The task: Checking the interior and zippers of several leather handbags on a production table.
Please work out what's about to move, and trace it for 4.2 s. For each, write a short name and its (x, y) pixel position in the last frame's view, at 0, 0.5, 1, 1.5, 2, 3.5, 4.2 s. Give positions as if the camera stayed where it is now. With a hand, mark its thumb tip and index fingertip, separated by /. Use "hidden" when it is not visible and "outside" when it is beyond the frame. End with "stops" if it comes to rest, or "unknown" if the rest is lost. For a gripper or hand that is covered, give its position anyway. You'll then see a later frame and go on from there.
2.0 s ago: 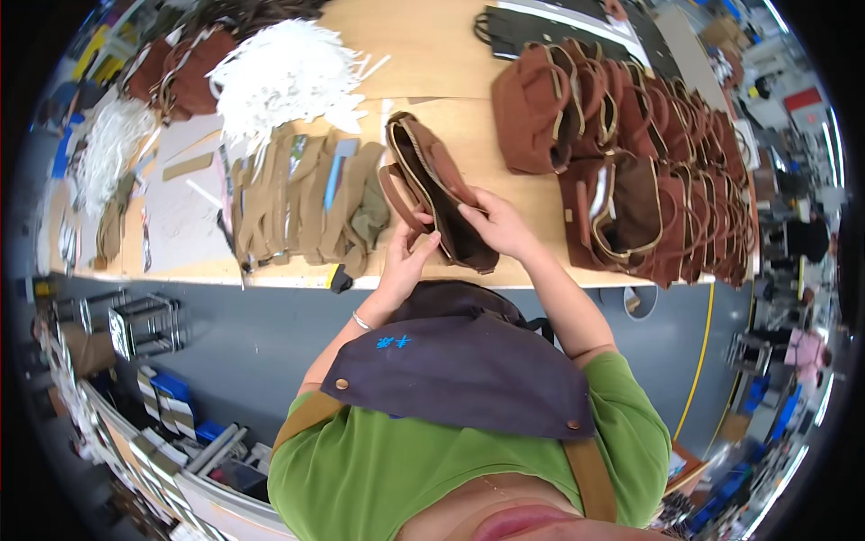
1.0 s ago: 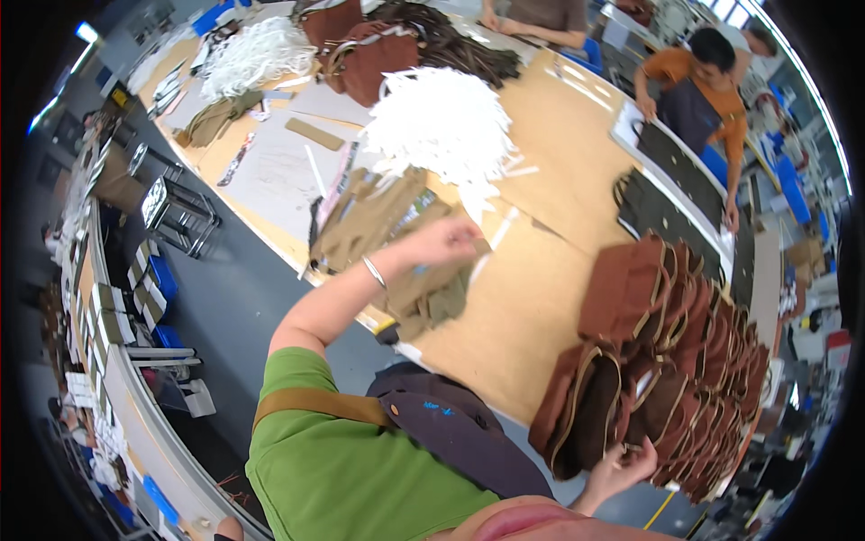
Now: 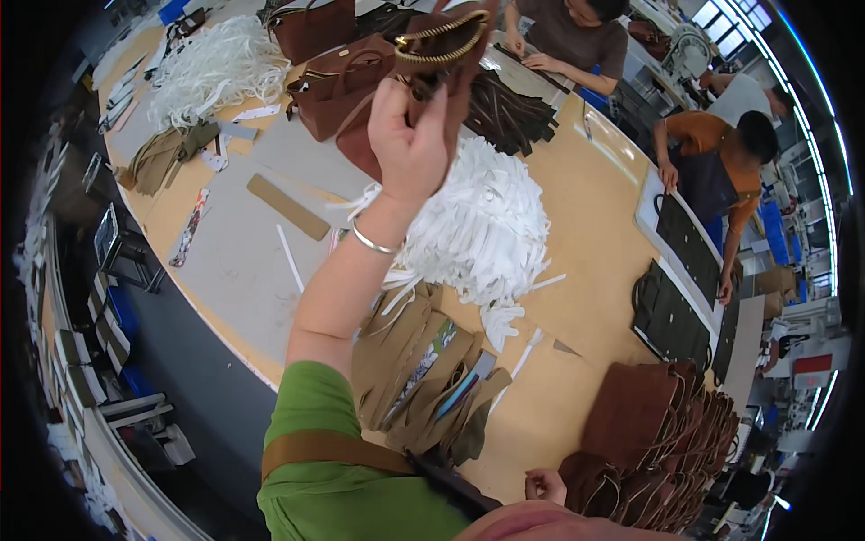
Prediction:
brown leather handbag with white inner backing: (422, 88) (549, 468) (549, 509) (525, 499) (529, 524) outside outside
left hand: (439, 91)/(434, 80) (495, 496)/(523, 479) (546, 479)/(554, 449) (459, 412)/(463, 408) (474, 499)/(480, 499) (521, 516)/(531, 508) (527, 521)/(525, 514)
right hand: (530, 479)/(531, 476) (554, 462)/(567, 447) (544, 485)/(542, 478) (559, 498)/(551, 495) (510, 500)/(510, 496) (549, 486)/(540, 474) (545, 503)/(539, 496)

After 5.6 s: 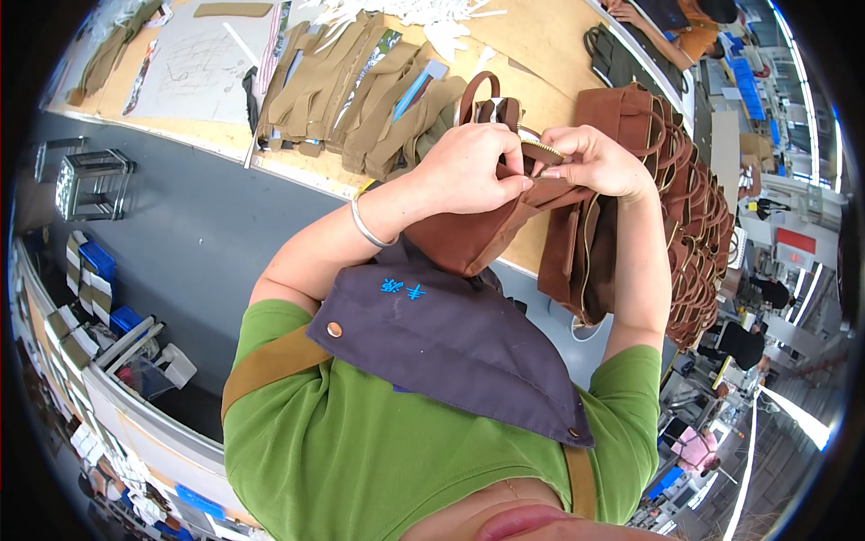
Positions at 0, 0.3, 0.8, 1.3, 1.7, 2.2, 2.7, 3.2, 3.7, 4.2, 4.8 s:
brown leather handbag with white inner backing: (487, 192) (488, 191) (487, 191) (487, 193) (488, 192) (491, 182) (495, 180) (495, 176) (494, 177) (498, 179) (490, 179)
left hand: (524, 185)/(505, 174) (523, 182)/(504, 173) (526, 183)/(509, 177) (523, 186)/(514, 172) (520, 190)/(516, 177) (515, 171)/(511, 160) (544, 143)/(535, 143) (554, 139)/(547, 145) (552, 143)/(547, 146) (541, 170)/(538, 157) (471, 102)/(505, 98)
right hand: (547, 179)/(536, 173) (548, 171)/(542, 175) (541, 184)/(531, 170) (540, 186)/(534, 177) (540, 189)/(531, 178) (547, 162)/(559, 148) (564, 161)/(570, 158) (559, 158)/(566, 157) (558, 156)/(565, 142) (566, 157)/(593, 144) (566, 172)/(585, 153)

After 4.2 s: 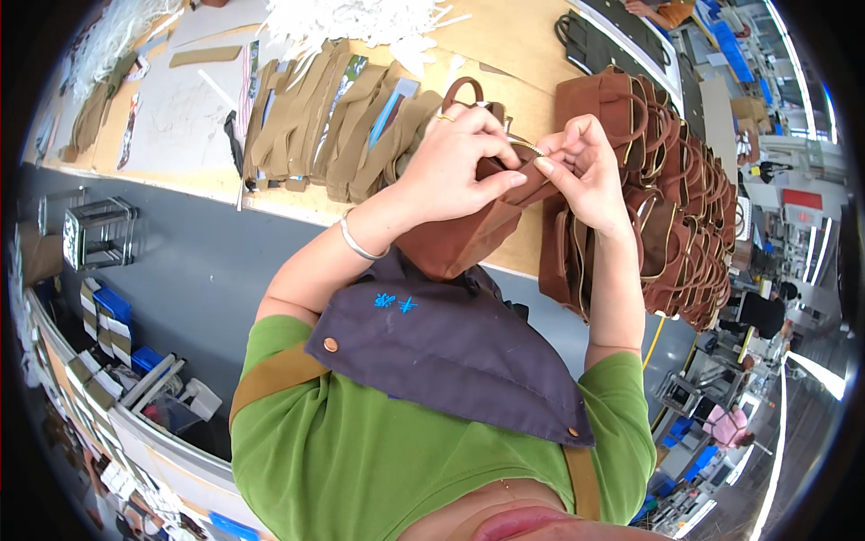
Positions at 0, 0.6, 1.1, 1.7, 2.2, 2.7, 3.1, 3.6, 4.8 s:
brown leather handbag with white inner backing: (470, 195) (464, 195) (494, 157) (502, 153) (500, 158) (504, 190) stops
left hand: (512, 179)/(507, 166) (436, 120)/(469, 110) (442, 164)/(441, 163) (493, 172)/(491, 168) (484, 197)/(487, 194) (488, 181)/(485, 168) (488, 176)/(483, 158) (490, 180)/(480, 164) (485, 181)/(474, 165)
right hand: (537, 161)/(563, 143) (540, 176)/(556, 154) (565, 174)/(557, 144) (504, 207)/(512, 192) (508, 200)/(509, 190) (517, 189)/(510, 179) (517, 186)/(509, 181) (518, 189)/(508, 183) (505, 187)/(512, 181)

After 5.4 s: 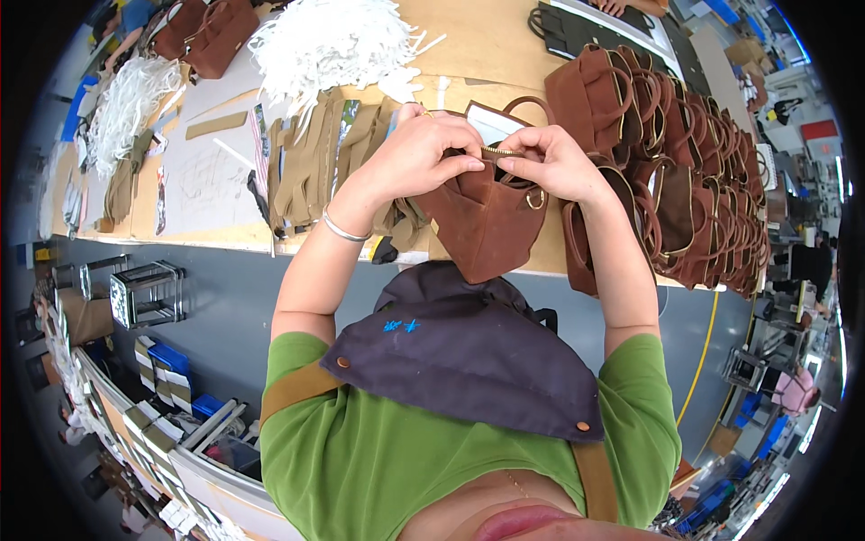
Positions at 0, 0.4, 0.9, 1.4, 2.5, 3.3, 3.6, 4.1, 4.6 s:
brown leather handbag with white inner backing: (484, 192) (484, 193) (481, 194) (480, 194) (486, 193) (487, 193) (484, 188) (474, 195) (466, 195)
left hand: (479, 167)/(470, 165) (481, 170)/(470, 166) (482, 173)/(469, 168) (482, 170)/(469, 168) (464, 172)/(463, 164) (457, 169)/(458, 160) (459, 150)/(460, 144) (463, 194)/(473, 176) (457, 196)/(456, 191)
right hand: (499, 165)/(496, 161) (500, 167)/(496, 164) (498, 168)/(493, 165) (497, 168)/(496, 167) (473, 193)/(482, 187) (475, 197)/(487, 180) (496, 212)/(510, 174) (497, 209)/(491, 179) (492, 178)/(487, 176)

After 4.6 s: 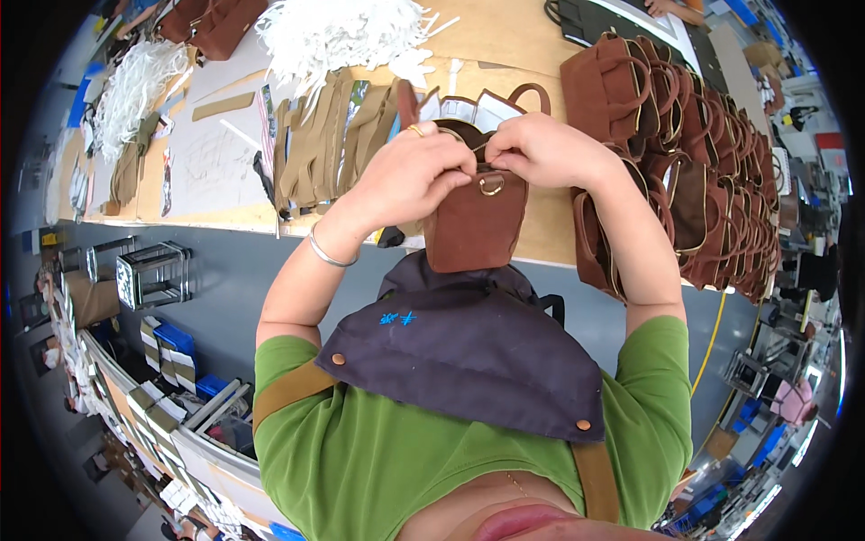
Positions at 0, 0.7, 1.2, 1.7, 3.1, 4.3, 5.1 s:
brown leather handbag with white inner backing: (476, 181) (468, 185) (468, 185) (467, 186) (469, 115) (495, 166) (490, 166)
left hand: (466, 182)/(465, 176) (455, 164)/(451, 164) (461, 170)/(457, 164) (445, 163)/(439, 157) (417, 127)/(404, 81) (470, 168)/(481, 143) (467, 182)/(473, 178)
right hand: (503, 164)/(498, 163) (507, 176)/(498, 170) (496, 168)/(495, 167) (510, 168)/(508, 164) (523, 141)/(480, 124) (486, 196)/(488, 186) (499, 196)/(494, 194)

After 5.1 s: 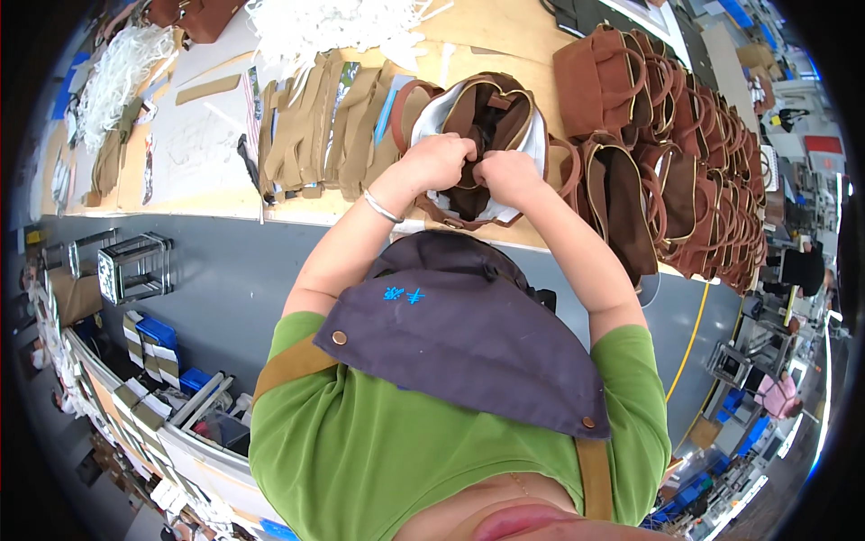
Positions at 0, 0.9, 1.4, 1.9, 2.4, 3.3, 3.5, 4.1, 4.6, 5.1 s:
brown leather handbag with white inner backing: (481, 149) (467, 173) stops
left hand: (458, 165)/(465, 160) (474, 152)/(486, 140) (473, 151)/(480, 142) (488, 179)/(479, 168) (485, 180)/(481, 165) (494, 176)/(484, 170) stops
right hand: (490, 180)/(485, 177) (522, 131)/(511, 131) (511, 152)/(510, 144) (506, 147)/(505, 152) (513, 157)/(505, 153) (518, 164)/(504, 161) (519, 164)/(506, 161) (513, 156)/(505, 161) (510, 156)/(503, 161) (512, 168)/(504, 165)

